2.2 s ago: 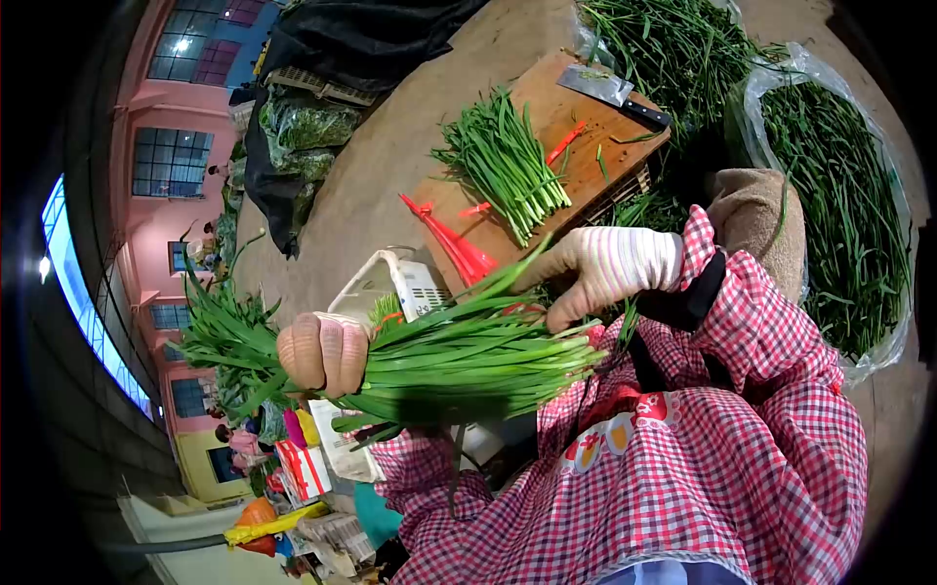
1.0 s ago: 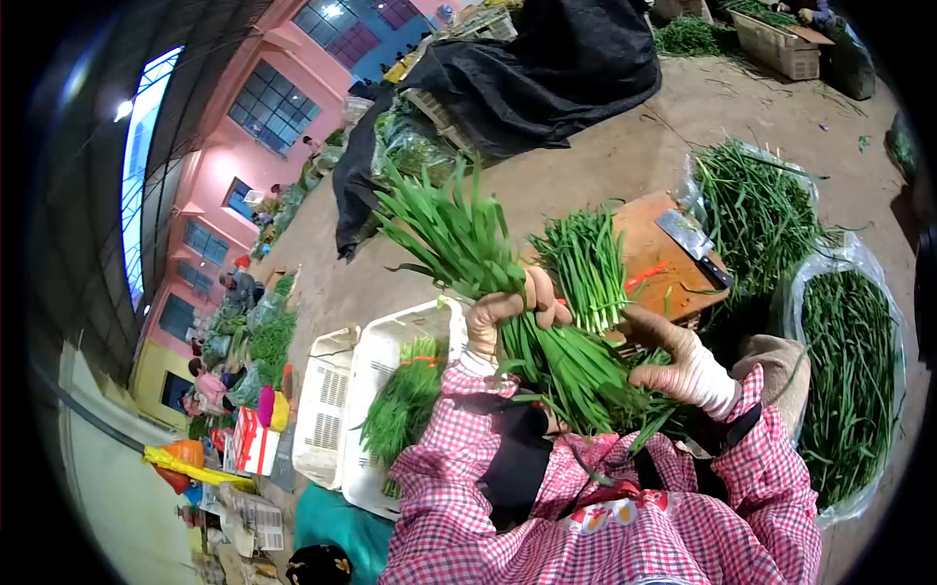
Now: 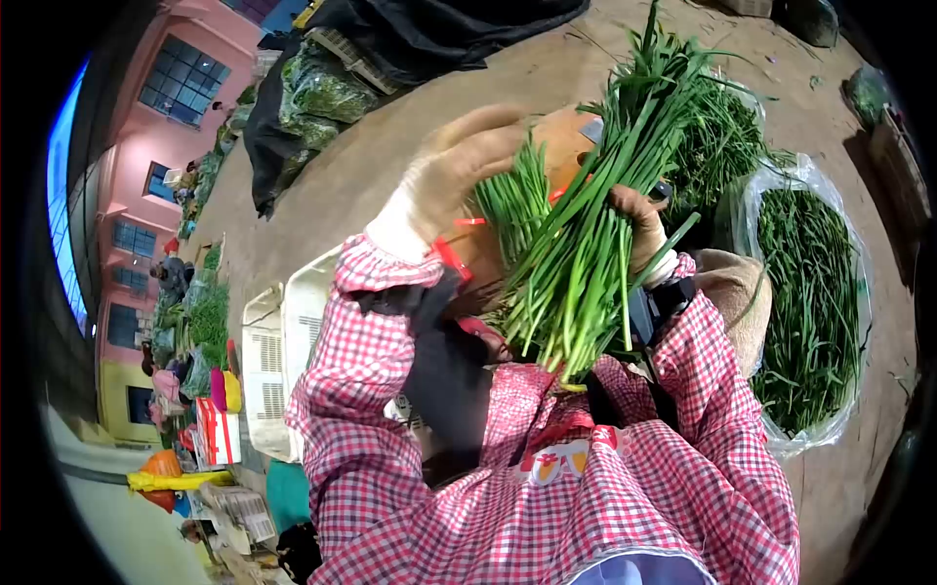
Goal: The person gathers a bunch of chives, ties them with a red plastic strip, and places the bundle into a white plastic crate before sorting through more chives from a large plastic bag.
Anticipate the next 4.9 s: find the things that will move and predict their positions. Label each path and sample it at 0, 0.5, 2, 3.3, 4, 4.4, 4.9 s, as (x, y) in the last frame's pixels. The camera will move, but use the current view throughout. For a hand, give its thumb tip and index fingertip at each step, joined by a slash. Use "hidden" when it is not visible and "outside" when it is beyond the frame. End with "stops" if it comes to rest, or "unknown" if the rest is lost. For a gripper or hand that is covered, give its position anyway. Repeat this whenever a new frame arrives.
bunch of green chives: (600, 212) (599, 187) (579, 209) (586, 208) (586, 207) (614, 221) (619, 228)
left hand: (504, 142)/(523, 123) (540, 249)/(582, 258) (578, 257)/(592, 259) (589, 270)/(604, 275) (591, 279)/(603, 282) (596, 313)/(604, 306) (596, 335)/(599, 317)
right hand: (624, 196)/(589, 191) (601, 201)/(572, 198) (611, 261)/(619, 257) (599, 288)/(612, 287) (579, 290)/(607, 286) (588, 325)/(598, 305) (593, 292)/(601, 278)

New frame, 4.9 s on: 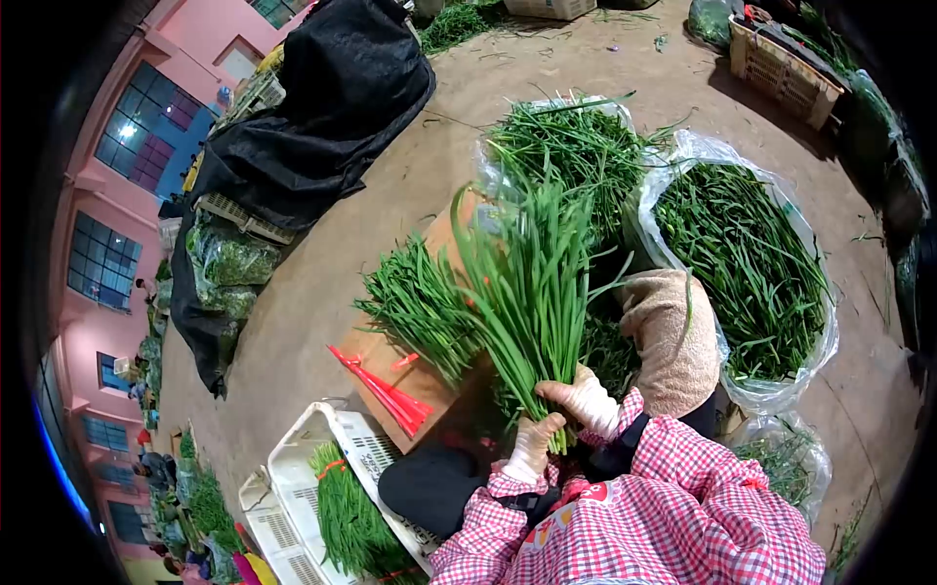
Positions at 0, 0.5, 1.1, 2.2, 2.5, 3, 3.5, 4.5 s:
bunch of green chives: (537, 314) (514, 336) (475, 349) (480, 363) (481, 364) (493, 371) (499, 376) (511, 377)
left hand: (561, 419)/(557, 398) (547, 437)/(558, 418) (512, 438)/(531, 421) (518, 478)/(524, 451) (521, 478)/(528, 451) (526, 482)/(535, 448) (536, 480)/(548, 461) (543, 481)/(546, 456)
right hand: (539, 388)/(541, 367) (528, 413)/(526, 391) (518, 428)/(519, 377) (545, 389)/(542, 379) (540, 383)/(534, 372) (547, 350)/(534, 320) (549, 346)/(534, 325) (557, 386)/(548, 371)

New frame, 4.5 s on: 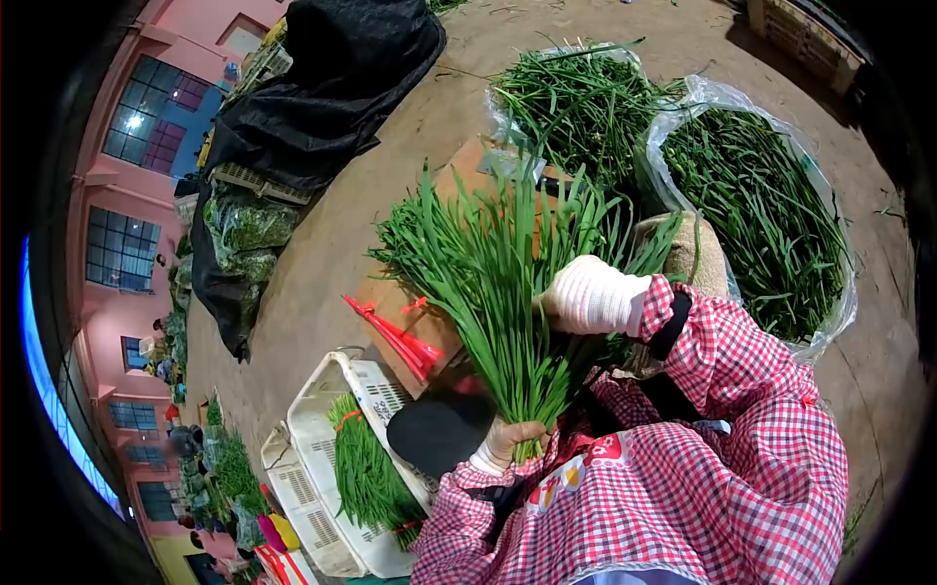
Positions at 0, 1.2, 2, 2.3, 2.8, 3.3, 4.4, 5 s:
right hand: (558, 324)/(550, 309) (565, 350)/(556, 341) (556, 251)/(558, 244) (769, 129)/(755, 118) (563, 278)/(548, 260) (553, 281)/(549, 276) (557, 296)/(553, 282) (636, 147)/(617, 110)

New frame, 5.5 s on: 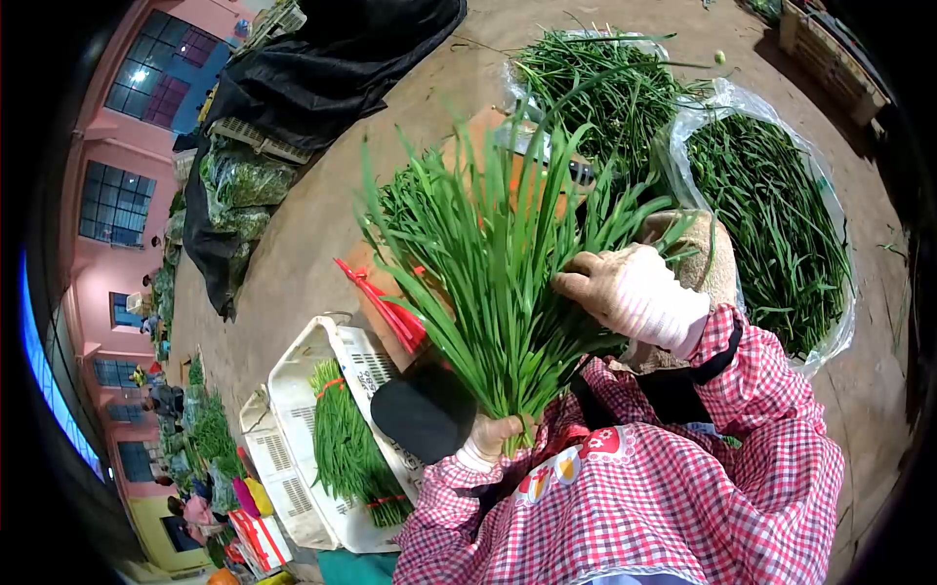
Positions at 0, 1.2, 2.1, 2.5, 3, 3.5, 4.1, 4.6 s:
bunch of green chives: (505, 300) (509, 305) (512, 299) (511, 295) (504, 301) (504, 296) (529, 296) (528, 305)
right hand: (588, 298)/(574, 285) (582, 301)/(570, 288) (562, 341)/(558, 330) (560, 340)/(562, 330) (609, 224)/(591, 206) (788, 432)/(794, 427) (613, 251)/(585, 225) (576, 274)/(573, 261)

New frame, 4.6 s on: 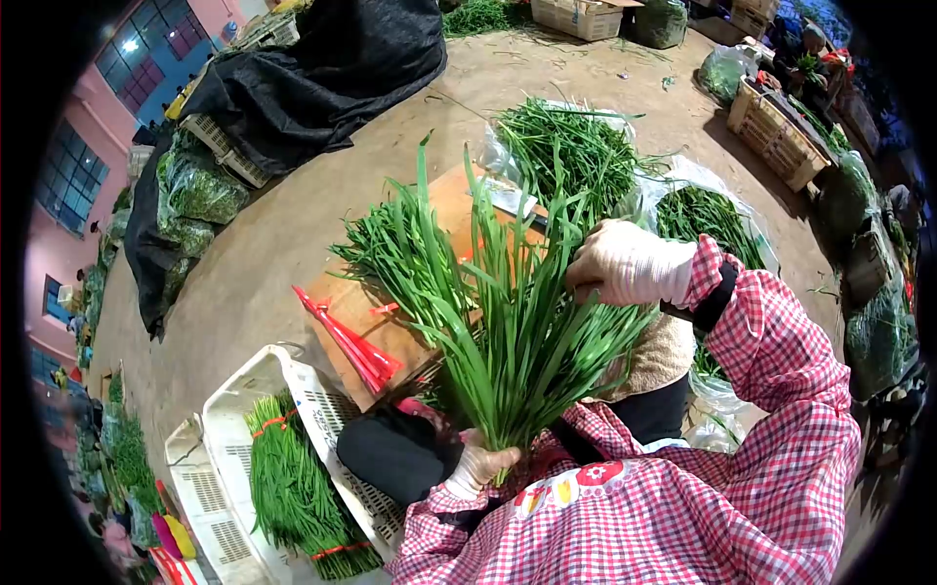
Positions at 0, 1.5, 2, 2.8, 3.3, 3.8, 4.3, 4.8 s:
bunch of green chives: (520, 336) (530, 328) (532, 328) (536, 324) (534, 322) (551, 317) (550, 315) (519, 327)
left hand: (520, 453)/(516, 414) (523, 436)/(523, 417) (532, 437)/(531, 412) (535, 441)/(529, 411) (537, 444)/(533, 409) (535, 441)/(534, 411) (537, 435)/(536, 412) (525, 426)/(525, 404)
right hand: (587, 298)/(583, 288) (746, 393)/(750, 389) (569, 384)/(551, 374) (514, 367)/(506, 357) (518, 388)/(511, 380) (507, 394)/(509, 387) (513, 399)/(506, 386) (607, 280)/(613, 279)

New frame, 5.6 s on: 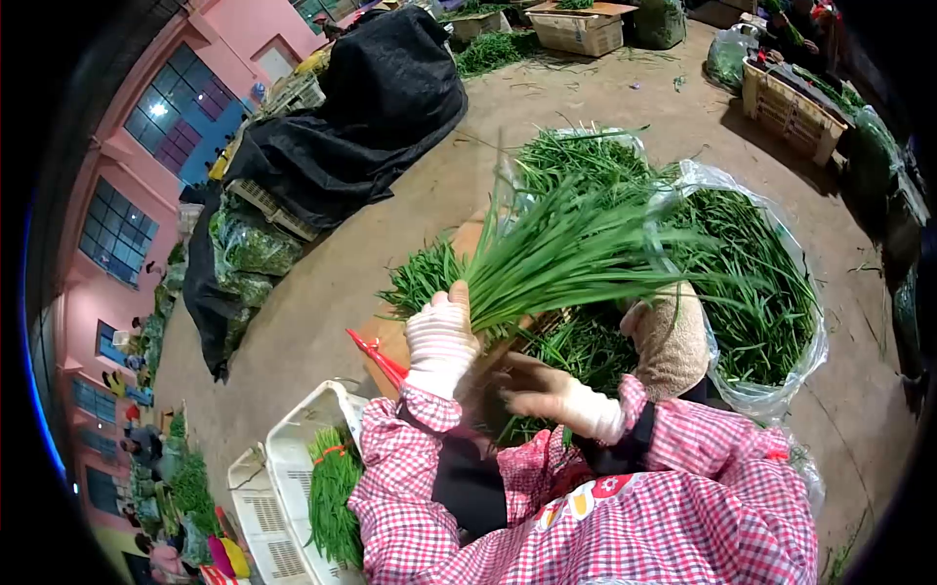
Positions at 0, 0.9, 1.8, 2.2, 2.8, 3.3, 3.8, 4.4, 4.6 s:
bunch of green chives: (549, 263) (566, 257) (455, 183) (469, 200) (422, 269) (366, 409) (372, 420) (366, 386) (373, 341)
left hand: (474, 329)/(457, 283) (516, 352)/(505, 305) (464, 193)/(467, 188) (453, 221)/(465, 221) (429, 259)/(432, 249) (312, 389)/(312, 372) (313, 403)/(317, 391) (323, 356)/(329, 344) (363, 314)/(374, 319)
right hand: (517, 403)/(503, 362) (556, 274)/(535, 274) (457, 219)/(442, 209) (480, 245)/(474, 237) (442, 291)/(431, 292) (507, 321)/(495, 286) (521, 313)/(520, 305) (496, 279)/(485, 245) (426, 364)/(407, 310)

